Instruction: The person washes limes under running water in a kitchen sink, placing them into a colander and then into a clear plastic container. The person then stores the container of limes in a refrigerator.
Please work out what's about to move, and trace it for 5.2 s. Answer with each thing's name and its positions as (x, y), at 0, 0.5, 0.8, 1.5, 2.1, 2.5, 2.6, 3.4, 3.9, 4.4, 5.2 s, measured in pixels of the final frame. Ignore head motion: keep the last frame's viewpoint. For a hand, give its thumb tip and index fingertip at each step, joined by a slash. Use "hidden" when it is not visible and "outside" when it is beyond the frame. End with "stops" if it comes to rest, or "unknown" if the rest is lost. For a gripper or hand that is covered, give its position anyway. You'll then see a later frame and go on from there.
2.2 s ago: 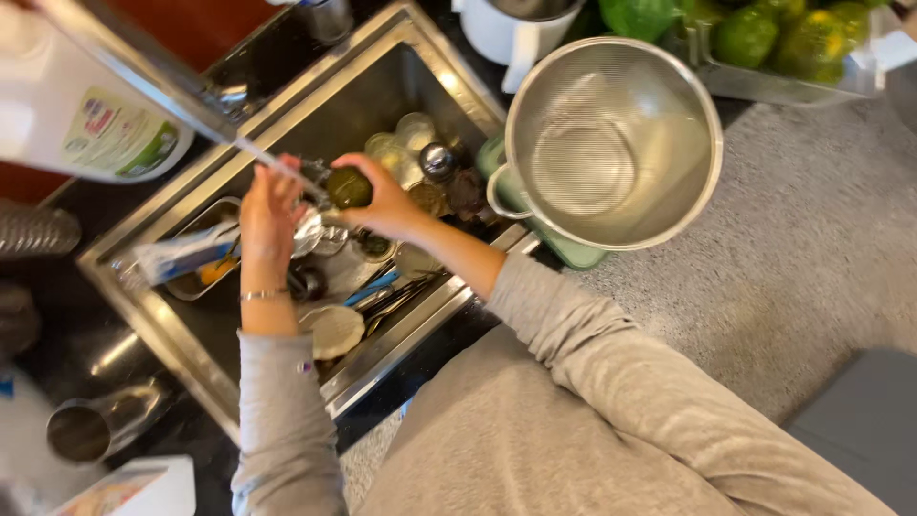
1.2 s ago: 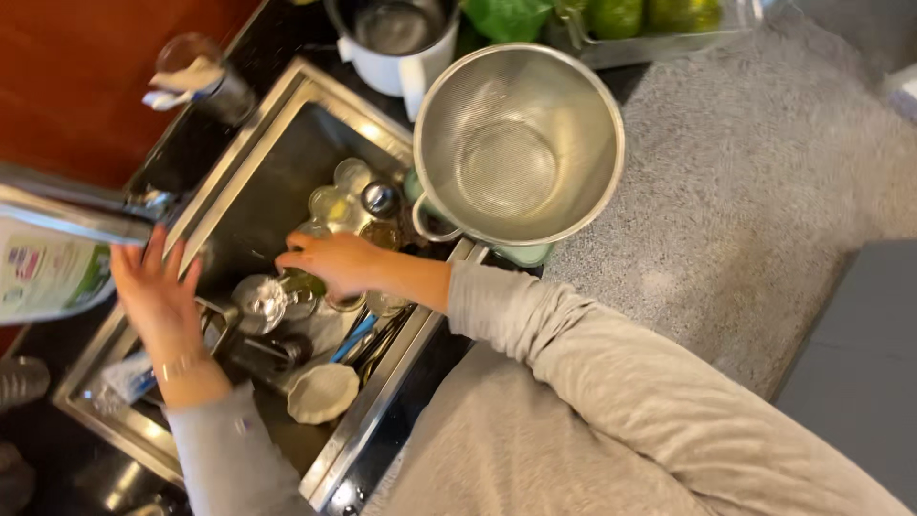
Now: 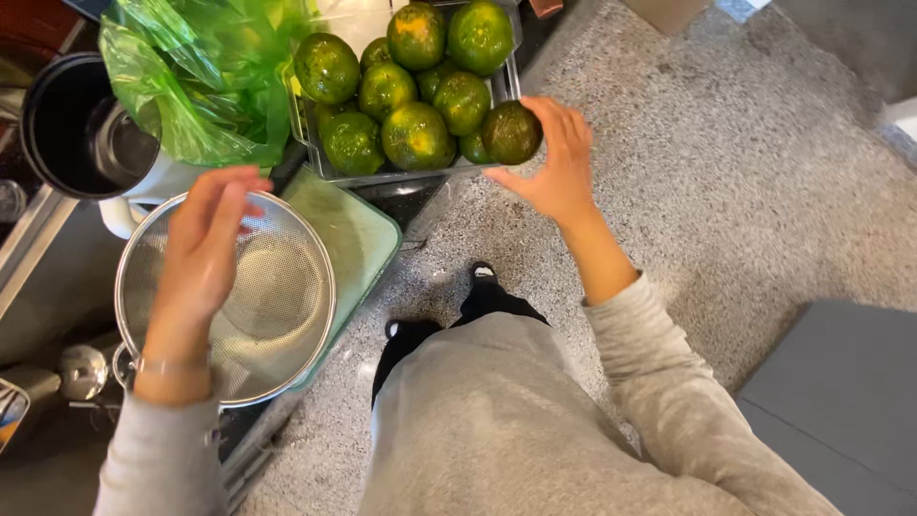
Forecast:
dark green lime: (510, 132) (551, 98) (548, 92) (549, 125) (687, 225) (810, 462) (802, 495) outside outside outside outside
clear plastic container of limes: (405, 97) (457, 62) (457, 59) (464, 83) (602, 130) (827, 323) (836, 362) outside outside outside outside
left hand: (238, 189)/(255, 175) (358, 42)/(322, 74) (373, 59)/(351, 105) (344, 39)/(362, 80) (488, 59)/(486, 96) (736, 226)/(760, 217) (754, 257)/(784, 248) outside outside outside outside
right hand: (493, 167)/(526, 106) (575, 23)/(549, 55) (572, 24)/(540, 46) (586, 57)/(549, 66) (766, 173)/(701, 163) outside outside outside outside outside outside

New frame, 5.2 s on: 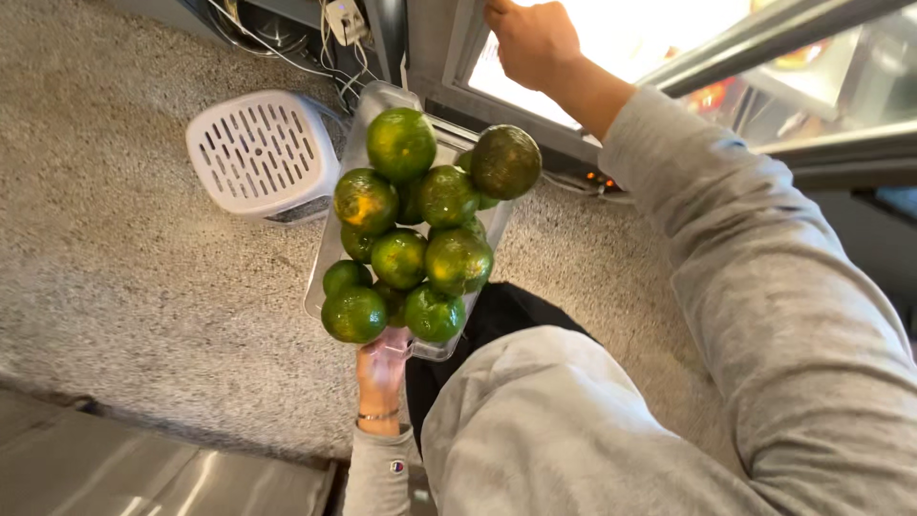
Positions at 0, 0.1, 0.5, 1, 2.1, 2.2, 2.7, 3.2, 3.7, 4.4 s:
dark green lime: (506, 161) (528, 137) (581, 89) (616, 86) (649, 24) (652, 13) outside outside outside outside
clear plastic container of limes: (413, 226) (433, 201) (494, 146) (534, 132) (577, 70) (579, 60) (640, 7) outside (651, 9) outside
left sliding glass fridge door: (602, 64) (625, 37) (732, 33) (784, 76) (780, 72) (789, 55) outside stops
zip bag of orange food: hidden hidden hidden hidden hidden hidden hidden hidden outside (663, 86)
left hand: (379, 348)/(383, 303) (397, 306)/(400, 283) (460, 238)/(459, 210) (497, 218)/(493, 193) (548, 145)/(544, 123) (553, 134)/(550, 113) (625, 70)/(611, 56) (635, 64)/(624, 54) (634, 69)/(633, 59) (631, 16)/(640, 12)
right hand: (508, 47)/(499, 22) (538, 22)/(525, 6) (645, 23)/(647, 11) (684, 70)/(699, 62) (710, 55)/(726, 46) (715, 41)/(730, 32) outside outside outside (670, 106)/(667, 104)

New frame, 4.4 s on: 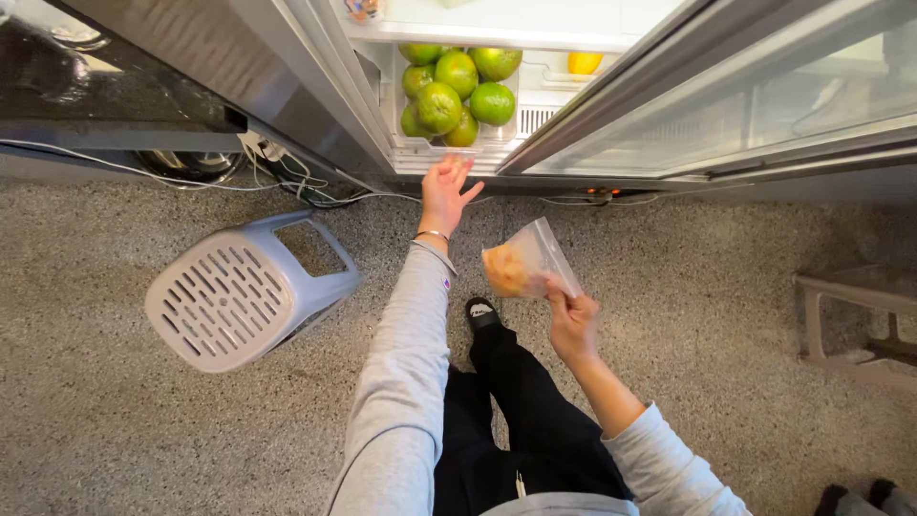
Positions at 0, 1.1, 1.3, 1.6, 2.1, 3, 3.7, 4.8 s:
dark green lime: (496, 60) (478, 120) (487, 133) hidden hidden hidden hidden hidden
clear plastic container of limes: (453, 97) (439, 147) (438, 142) (412, 150) outside stops
zip bag of orange food: (527, 264) (527, 299) (522, 315) (524, 328) (522, 339) (468, 356) outside hidden
left hand: (445, 172)/(455, 155) (455, 188)/(456, 187) (456, 167)/(462, 167) (408, 154)/(430, 161) (400, 272)/(405, 269) outside outside unknown
right hand: (549, 290)/(544, 283) (547, 313)/(540, 303) (540, 329)/(532, 320) (546, 342)/(537, 332) (544, 327)/(532, 331) (496, 335)/(511, 317) outside unknown

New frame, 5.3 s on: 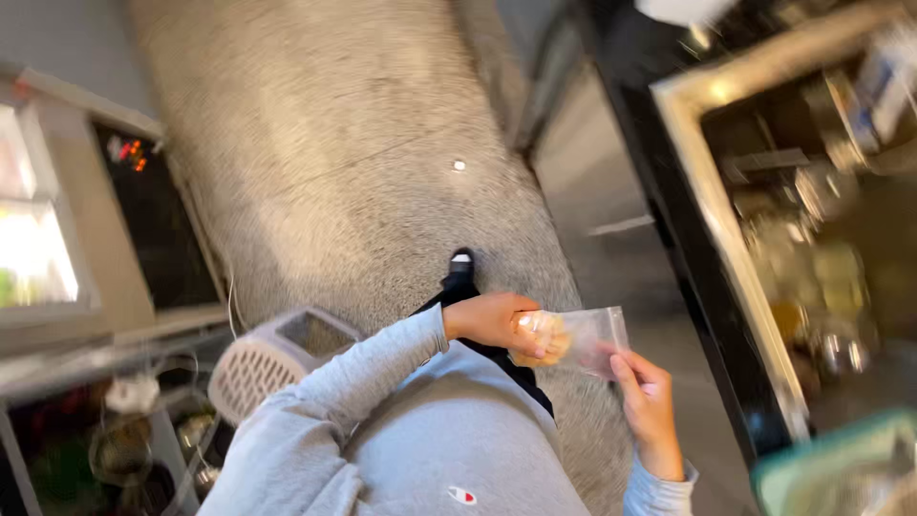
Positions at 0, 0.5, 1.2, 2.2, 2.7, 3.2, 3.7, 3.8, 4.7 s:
right sliding glass fridge door: (14, 151) (14, 151) (14, 151) (97, 200) (90, 249) (70, 272) (60, 280) (70, 261) (127, 139)
zip bag of orange food: (567, 340) (394, 244) (316, 154) (250, 172) (236, 214) hidden hidden hidden hidden
left hand: (541, 355)/(537, 329) (375, 259)/(374, 245) (246, 201)/(246, 204) (164, 163)/(152, 151) (186, 220)/(173, 220) (179, 246)/(155, 253) (176, 237)/(147, 238) (177, 222)/(149, 222) (303, 96)/(307, 91)
right hand: (621, 357)/(605, 347) (408, 243)/(407, 244) (318, 138)/(321, 153) (249, 158)/(265, 172) (229, 208)/(247, 214) (178, 209)/(186, 220) (214, 226)/(227, 240) (232, 210)/(243, 221) (436, 58)/(429, 64)

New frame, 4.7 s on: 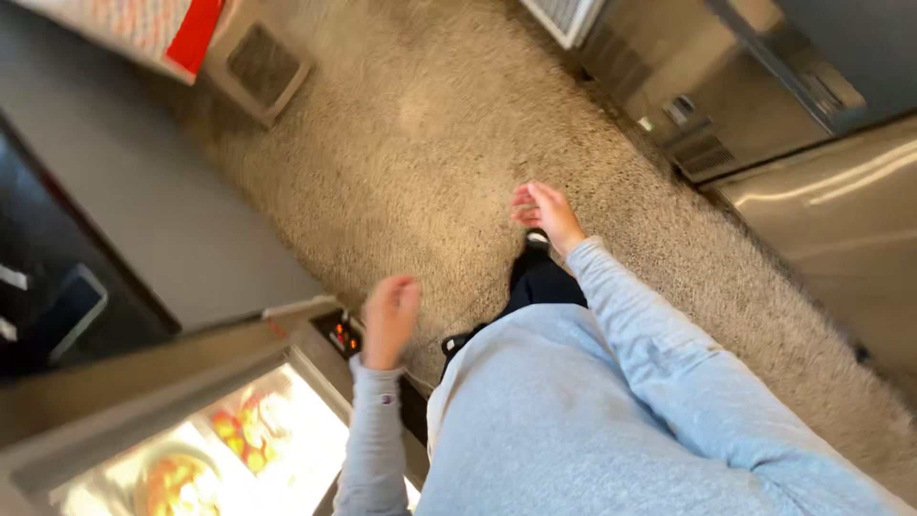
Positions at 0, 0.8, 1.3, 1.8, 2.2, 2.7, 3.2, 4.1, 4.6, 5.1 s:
stainless steel cabinet door: hidden hidden hidden hidden hidden hidden hidden outside outside (896, 444)
left hand: (412, 293)/(409, 283) (774, 254)/(776, 254) (819, 202)/(838, 199) (857, 218)/(863, 220) outside outside outside outside outside outside
right hand: (531, 194)/(517, 200) (740, 163)/(714, 148) outside/(893, 123) (890, 269)/(858, 252) (830, 333)/(816, 323) (906, 373)/(891, 361) outside outside outside outside

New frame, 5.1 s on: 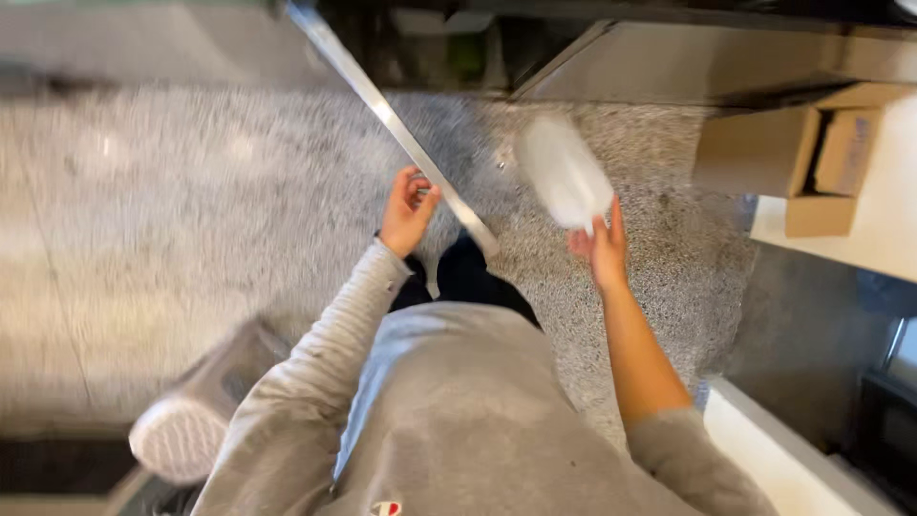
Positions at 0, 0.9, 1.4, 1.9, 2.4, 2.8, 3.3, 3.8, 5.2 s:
stainless steel cabinet door: (394, 126) (238, 108) stops
green and white paper piece: (467, 54) (467, 54) (467, 54) outside (398, 81) hidden hidden hidden hidden
left hand: (435, 198)/(421, 174) (296, 182)/(241, 183) (360, 154)/(339, 137) (337, 177)/(327, 166) (370, 191)/(369, 184) (462, 230)/(459, 220) (361, 227)/(350, 217) (177, 161)/(137, 161) outside
right hand: (595, 223)/(616, 204) (480, 164)/(477, 164) (447, 80)/(449, 71) (442, 32)/(438, 3) (461, 109)/(463, 119) (470, 79)/(462, 84) (426, 212)/(423, 214) (207, 260)/(195, 253) outside

